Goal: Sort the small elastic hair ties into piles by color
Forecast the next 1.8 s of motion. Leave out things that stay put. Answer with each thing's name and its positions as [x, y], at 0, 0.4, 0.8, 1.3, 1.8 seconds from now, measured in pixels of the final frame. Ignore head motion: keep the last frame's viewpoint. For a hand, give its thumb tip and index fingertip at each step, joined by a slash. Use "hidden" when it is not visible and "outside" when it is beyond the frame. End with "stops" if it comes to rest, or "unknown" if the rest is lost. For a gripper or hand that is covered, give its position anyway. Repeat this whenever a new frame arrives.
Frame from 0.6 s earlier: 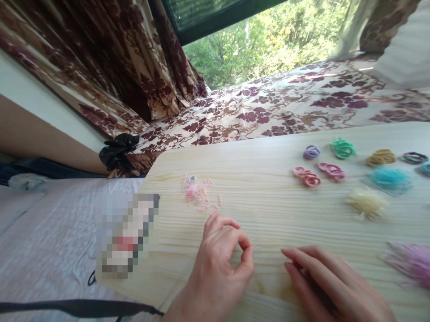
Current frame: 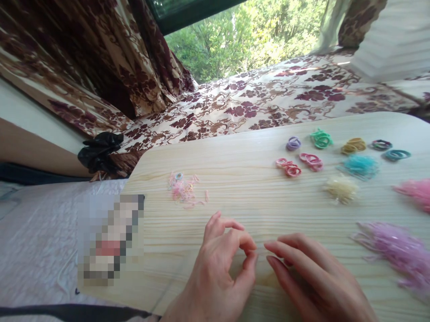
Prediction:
left hand: [243, 248]/[254, 256] [245, 249]/[258, 244] [249, 259]/[258, 249] [245, 250]/[254, 263] [245, 250]/[254, 267]
right hand: [275, 258]/[265, 246] [277, 255]/[268, 253] [278, 255]/[269, 255] [277, 257]/[269, 260] [282, 258]/[272, 265]

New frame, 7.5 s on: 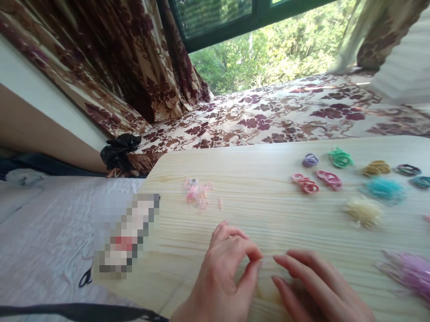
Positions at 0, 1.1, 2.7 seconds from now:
small translucent yellowish hair tie: hidden [272, 272] [373, 302]
left hand: [250, 256]/[260, 264] [254, 263]/[265, 272] [243, 254]/[249, 262]

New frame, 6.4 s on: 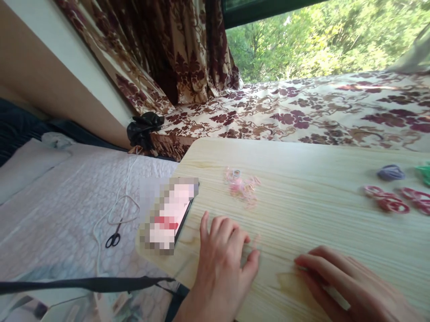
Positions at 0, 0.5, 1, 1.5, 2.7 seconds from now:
small pink hair tie: [257, 239] [302, 265] [374, 306] [390, 314] outside
left hand: [247, 241]/[250, 247] [288, 257]/[298, 271] [345, 287]/[365, 311] [362, 308]/[382, 310] [355, 274]/[359, 292]
right hand: [307, 271]/[297, 270] [383, 311]/[356, 299] [410, 320]/[387, 312] [413, 315]/[396, 316] outside

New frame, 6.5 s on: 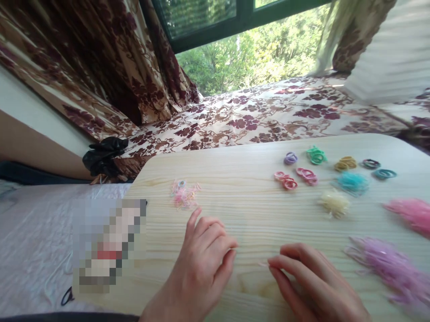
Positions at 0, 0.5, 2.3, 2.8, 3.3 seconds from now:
small pink hair tie: [264, 264] outside hidden hidden hidden
small translucent pink hair tie: hidden hidden [201, 212] [204, 210] [232, 244]
left hand: [229, 245]/[239, 251] [233, 249]/[249, 246] [192, 220]/[201, 211] [198, 210]/[203, 214] [225, 235]/[231, 245]
right hand: [282, 267]/[271, 264] outside unknown

